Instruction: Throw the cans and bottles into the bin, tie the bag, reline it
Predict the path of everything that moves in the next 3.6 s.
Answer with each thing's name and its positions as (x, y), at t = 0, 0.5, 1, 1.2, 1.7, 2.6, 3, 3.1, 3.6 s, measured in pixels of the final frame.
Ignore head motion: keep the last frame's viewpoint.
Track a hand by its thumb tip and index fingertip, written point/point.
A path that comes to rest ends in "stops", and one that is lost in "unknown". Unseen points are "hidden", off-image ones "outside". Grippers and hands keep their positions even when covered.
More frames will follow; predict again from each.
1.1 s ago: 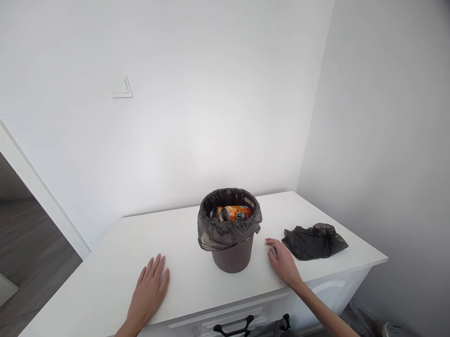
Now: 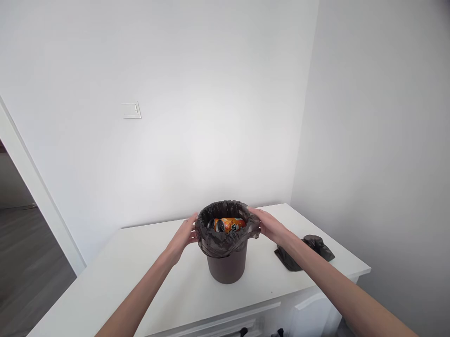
dark trash bag filled with cans and bottles: (225, 231) (222, 240) (220, 225) (223, 224) (221, 214) (133, 217) (121, 276) (134, 272) (151, 261)
left hand: (200, 216)/(203, 223) (199, 230)/(189, 227) (196, 198)/(192, 193) (201, 196)/(196, 192) (194, 180)/(189, 175) (49, 157)/(30, 141) (72, 229)/(61, 221) (87, 236)/(77, 227) (122, 232)/(112, 225)
right hand: (248, 210)/(248, 213) (245, 218)/(246, 207) (245, 199)/(243, 187) (242, 197)/(242, 187) (243, 178)/(244, 169) (196, 157)/(196, 139) (180, 213)/(181, 199) (179, 226)/(180, 213) (199, 224)/(195, 216)

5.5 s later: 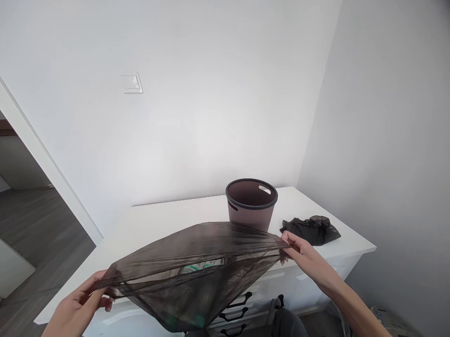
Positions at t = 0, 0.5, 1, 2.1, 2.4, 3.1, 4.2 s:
dark trash bag filled with cans and bottles: (193, 278) (200, 274) (187, 276) (213, 278) (210, 262) (228, 260) (212, 277)
right hand: (277, 241)/(287, 254) (291, 237)/(289, 244) (273, 225)/(278, 239) (196, 230)/(196, 242) (256, 205)/(247, 206) (306, 245)/(288, 236) (217, 228)/(229, 239)

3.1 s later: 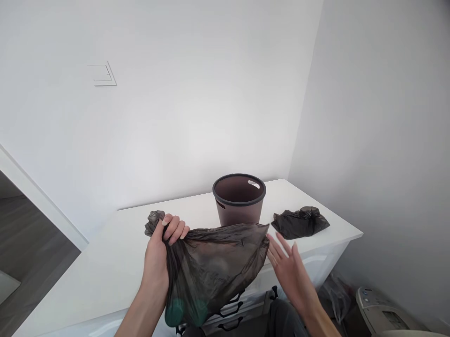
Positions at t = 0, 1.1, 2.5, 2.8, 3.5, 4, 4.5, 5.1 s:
dark trash bag filled with cans and bottles: (210, 268) (188, 287) (206, 288) (201, 291) (208, 294) (205, 298) (205, 287) (202, 282)
left hand: (176, 214)/(166, 230) (188, 237)/(189, 255) (206, 270)/(210, 266) (203, 264)/(204, 269) (204, 254)/(202, 270) (201, 233)/(201, 254) (182, 242)/(191, 253) (175, 246)/(181, 258)
right hand: (294, 242)/(277, 232) (198, 233)/(213, 243) unknown

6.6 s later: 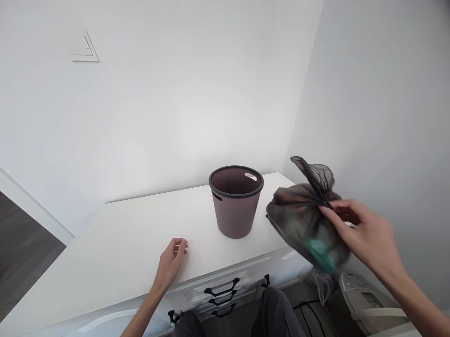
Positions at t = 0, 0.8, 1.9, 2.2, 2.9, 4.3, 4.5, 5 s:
small brown plastic waste bin: (236, 201) (236, 201) (236, 201) (236, 201) (216, 202) (213, 213) stops
dark trash bag filled with cans and bottles: (309, 221) (275, 184) (272, 190) stops
empty dark plastic bin liner: (293, 216) (293, 216) (293, 216) (293, 216) (293, 216) (265, 271) (257, 288) (227, 276)
left hand: (186, 240)/(187, 247) (184, 240)/(185, 249) (186, 242)/(185, 251) (186, 242)/(185, 251) (184, 244)/(185, 251) (214, 256)/(220, 252) (244, 280)/(248, 267) (226, 269)/(221, 272)
right hand: (323, 210)/(328, 210) (268, 183)/(270, 184) (255, 222)/(256, 223) (256, 223)/(255, 223) (245, 232)/(237, 222) (280, 243)/(280, 250) (270, 239)/(266, 244) (252, 268)/(252, 253)

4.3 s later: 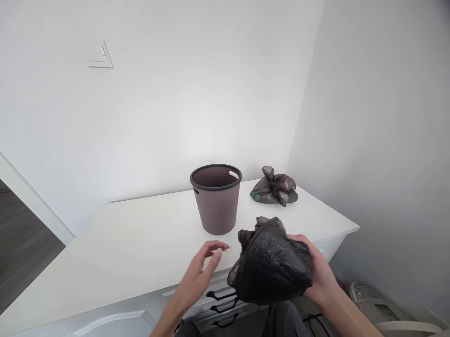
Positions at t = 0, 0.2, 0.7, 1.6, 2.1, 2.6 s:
empty dark plastic bin liner: (271, 262) (262, 278) (232, 263) (219, 257) (225, 286) (228, 279)
left hand: (218, 250)/(223, 247) (249, 272)/(252, 260) (230, 260)/(225, 265) (186, 255)/(187, 251) (217, 295)/(213, 258) (160, 227)/(161, 234)
right hand: (286, 236)/(286, 243) (275, 232)/(271, 238) (258, 258)/(257, 245) (255, 259)/(257, 271) (245, 267)/(248, 282) (291, 264)/(300, 281)

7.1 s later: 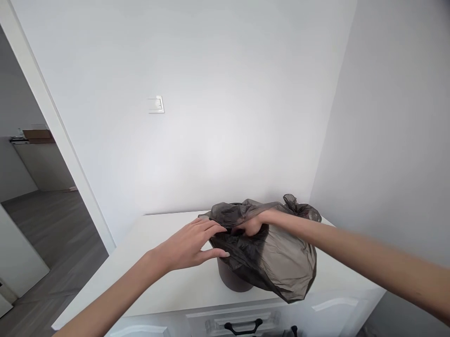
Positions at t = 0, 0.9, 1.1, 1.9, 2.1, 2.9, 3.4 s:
small brown plastic waste bin: (236, 270) (236, 270) (236, 270) (244, 238) (241, 242) (274, 251) (353, 249)
empty dark plastic bin liner: (262, 247) (245, 238) (244, 242) (241, 233) (239, 237) (273, 252) (359, 240)
left hand: (227, 257)/(228, 233) (208, 246)/(208, 240) (222, 271)/(213, 268) (195, 264)/(190, 274) stops
right hand: (233, 232)/(234, 231) (277, 228)/(274, 229) (284, 269)/(279, 261) (247, 285)/(236, 262) (254, 312)/(235, 282) (285, 262)/(298, 272) (364, 241)/(360, 236)

